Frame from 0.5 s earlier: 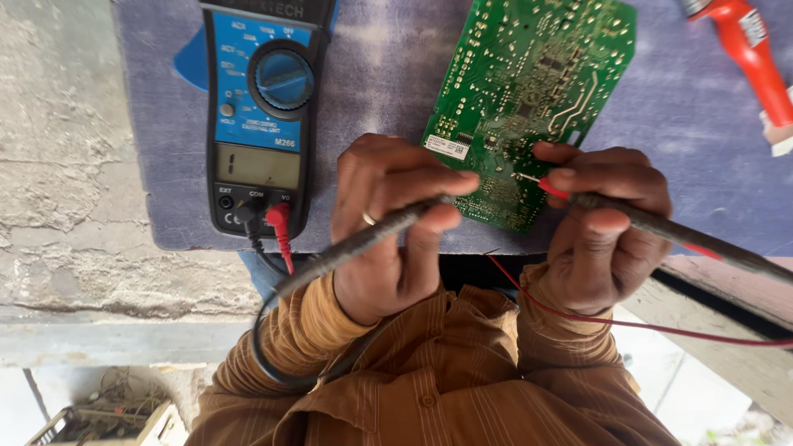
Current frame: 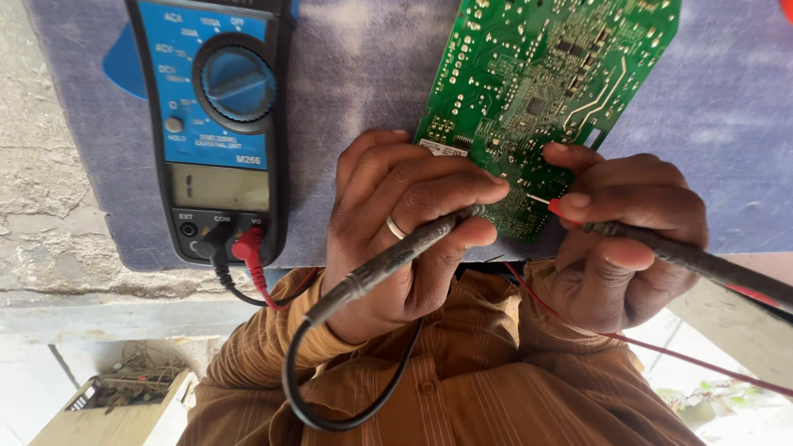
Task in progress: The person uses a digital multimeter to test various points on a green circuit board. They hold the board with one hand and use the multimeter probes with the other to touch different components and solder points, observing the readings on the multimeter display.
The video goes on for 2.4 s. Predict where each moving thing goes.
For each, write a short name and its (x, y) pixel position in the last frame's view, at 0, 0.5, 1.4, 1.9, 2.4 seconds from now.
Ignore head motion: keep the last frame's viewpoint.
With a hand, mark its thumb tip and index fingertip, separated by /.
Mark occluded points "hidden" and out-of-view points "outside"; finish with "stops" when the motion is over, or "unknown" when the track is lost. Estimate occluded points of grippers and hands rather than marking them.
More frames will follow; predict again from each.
black multimeter probe: (396, 256) (389, 258) (396, 269) (401, 288) (409, 292)
red multimeter probe with black-wrapped handle: (663, 248) (657, 258) (660, 258) (637, 266) (625, 270)
left hand: (498, 234)/(488, 184) (497, 233)/(487, 196) (504, 239)/(491, 200) (505, 249)/(496, 203) (513, 249)/(499, 201)
right hand: (634, 266)/(600, 203) (616, 272)/(565, 221) (623, 277)/(587, 220) (584, 292)/(600, 240) (576, 288)/(578, 241)

